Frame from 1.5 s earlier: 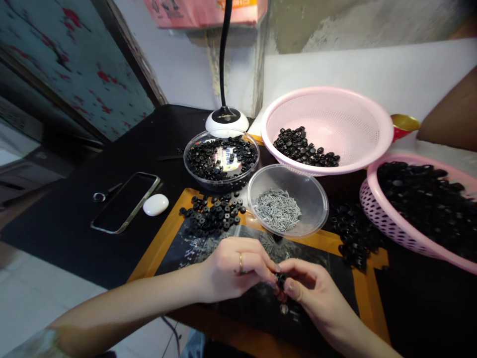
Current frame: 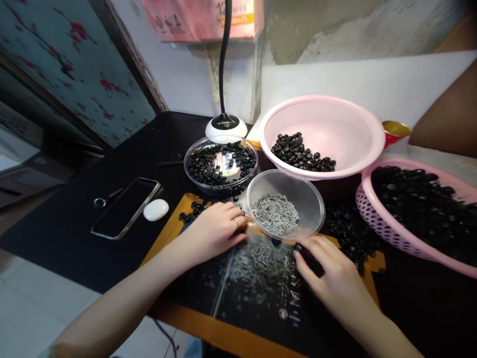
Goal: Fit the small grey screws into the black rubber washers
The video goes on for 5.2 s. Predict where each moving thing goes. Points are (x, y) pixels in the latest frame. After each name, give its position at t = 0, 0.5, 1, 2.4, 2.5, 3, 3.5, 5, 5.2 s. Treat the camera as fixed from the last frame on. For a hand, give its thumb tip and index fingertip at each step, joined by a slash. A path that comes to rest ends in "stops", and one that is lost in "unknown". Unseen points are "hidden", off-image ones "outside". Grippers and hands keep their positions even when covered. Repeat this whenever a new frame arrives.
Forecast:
black rubber washer: hidden (249, 236) (262, 253) (272, 268) (273, 267) (273, 257) (272, 257) (275, 270) (275, 270)
black round plastic cap: hidden hidden hidden hidden hidden hidden (332, 235) (283, 272) (282, 272)
left hand: (252, 241)/(252, 229) (250, 240)/(261, 235) (262, 260)/(272, 253) (274, 281)/(276, 267) (274, 279)/(276, 267) (274, 267)/(276, 255) (273, 269)/(279, 255) (277, 281)/(281, 266) (277, 281)/(283, 269)
right hand: (298, 256)/(291, 244) (283, 259)/(273, 253) (280, 260)/(272, 258) (285, 273)/(280, 276) (285, 272)/(280, 275) (341, 231)/(339, 225) (332, 238)/(330, 236) (282, 281)/(283, 268) (282, 280)/(283, 269)

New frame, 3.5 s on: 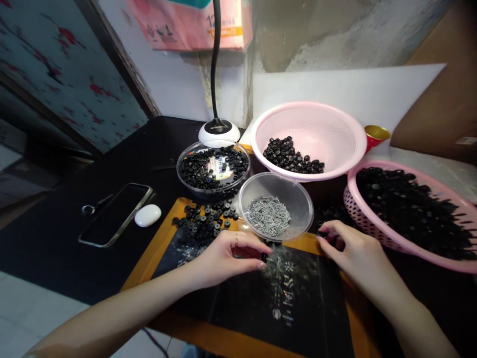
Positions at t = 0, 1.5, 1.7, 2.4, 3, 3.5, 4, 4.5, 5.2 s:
black rubber washer: (264, 258) (267, 270) (266, 270) (267, 272) hidden hidden hidden hidden hidden
black round plastic cap: (322, 234) (274, 272) (274, 272) (274, 274) (273, 271) (273, 277) (274, 281) (279, 282) (298, 242)
left hand: (265, 269)/(271, 255) (269, 281)/(272, 266) (269, 281)/(274, 269) (270, 284)/(273, 270) (268, 280)/(270, 271) (267, 281)/(269, 281) (269, 281)/(271, 287) (271, 280)/(277, 270) (235, 226)/(237, 217)
right hand: (322, 237)/(320, 235) (274, 280)/(275, 268) (274, 280)/(275, 269) (273, 280)/(275, 271) (273, 276)/(277, 269) (272, 281)/(263, 274) (270, 283)/(264, 287) (281, 289)/(281, 289) (294, 247)/(291, 235)

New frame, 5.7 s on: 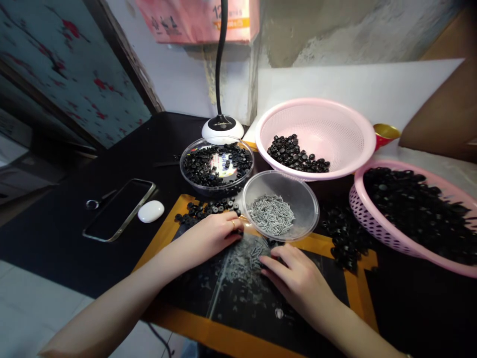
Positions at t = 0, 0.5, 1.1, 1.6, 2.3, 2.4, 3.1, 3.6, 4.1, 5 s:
black rubber washer: hidden (251, 240) (259, 256) (266, 265) (268, 267) (270, 268) (269, 267) (269, 260) (267, 258) (271, 270)
small grey screw: hidden (269, 265) (273, 254) (271, 262) (281, 263) (278, 265) (274, 267) hidden hidden hidden
black round plastic cap: hidden hidden hidden hidden hidden hidden hidden hidden (320, 229) (279, 271)
left hand: (242, 235)/(248, 233) (250, 246)/(262, 244) (260, 263)/(268, 257) (268, 273)/(268, 266) (270, 279)/(267, 269) (270, 281)/(267, 270) (269, 277)/(265, 273) (268, 272)/(265, 265) (267, 269)/(265, 260) (271, 278)/(276, 271)
right hand: (270, 268)/(262, 263) (275, 269)/(271, 269) (280, 262)/(269, 249) (277, 269)/(267, 251) (285, 269)/(282, 267) (284, 270)/(281, 268) (282, 278)/(275, 275) (327, 226)/(326, 217) (321, 233)/(316, 226) (280, 280)/(281, 266)

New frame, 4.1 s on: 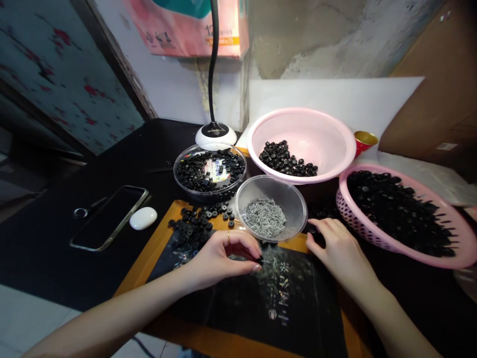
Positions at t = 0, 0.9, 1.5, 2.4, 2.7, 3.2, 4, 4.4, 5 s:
black rubber washer: (259, 260) (263, 270) (265, 277) hidden hidden hidden hidden hidden hidden
black round plastic cap: (310, 230) (270, 271) (272, 277) (270, 279) (270, 278) (269, 289) (270, 294) (274, 297) (268, 297)
left hand: (260, 270)/(257, 262) (263, 278)/(267, 271) (261, 285)/(269, 279) (262, 290)/(266, 280) (262, 289)/(262, 279) (264, 290)/(256, 295) (269, 300)/(259, 304) (266, 295)/(273, 288) (261, 294)/(269, 294)
right hand: (311, 234)/(306, 227) (272, 281)/(272, 266) (274, 290)/(275, 273) (274, 292)/(274, 278) (275, 290)/(275, 277) (278, 305)/(256, 284) (275, 315)/(262, 297) (280, 325)/(266, 288) (266, 318)/(260, 293)

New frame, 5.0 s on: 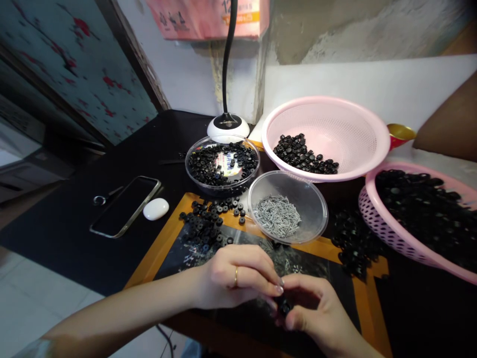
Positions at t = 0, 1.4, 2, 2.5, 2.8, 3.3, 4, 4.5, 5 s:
black round plastic cap: (285, 305) (285, 308) (299, 267) (306, 247) stops
black rubber washer: hidden hidden hidden hidden hidden (254, 240) (269, 266) (271, 256) (277, 265)
small grey screw: hidden hidden hidden hidden hidden (276, 270) (284, 270) (287, 272) (283, 269)
left hand: (276, 301)/(285, 301) (296, 345)/(320, 287) (290, 335)/(314, 284) (234, 250)/(236, 246) (238, 247)/(240, 246) (253, 246)/(263, 242) (274, 281)/(280, 270) (272, 266)/(271, 259) (277, 271)/(284, 259)
right hand: (282, 328)/(274, 299) (283, 321)/(273, 302) (278, 310)/(270, 290) (306, 253)/(301, 238) (284, 267)/(271, 262) (284, 274)/(273, 273) (291, 274)/(289, 270) (291, 277)/(291, 274) (291, 279)/(286, 277)

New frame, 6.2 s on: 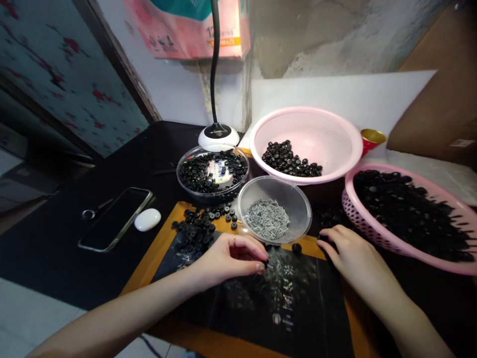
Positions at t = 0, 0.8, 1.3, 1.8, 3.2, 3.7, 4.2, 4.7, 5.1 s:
black rubber washer: (265, 262) (265, 267) (268, 276) (270, 278) hidden hidden hidden hidden hidden
black round plastic cap: (322, 238) (283, 274) (276, 277) (276, 278) (274, 290) (271, 290) (274, 291) (270, 305) (283, 260)
left hand: (265, 272)/(266, 262) (265, 276)/(267, 266) (269, 286)/(273, 276) (269, 288)/(273, 278) (268, 288)/(267, 292) (264, 286)/(264, 294) (269, 294)/(272, 291) (286, 341)/(305, 282) (249, 259)/(250, 243)
right hand: (321, 241)/(320, 237) (283, 283)/(276, 267) (276, 286)/(278, 273) (276, 287)/(280, 275) (271, 297)/(261, 290) (269, 295)/(262, 298) (272, 296)/(266, 298) (268, 313)/(258, 310) (282, 268)/(276, 256)

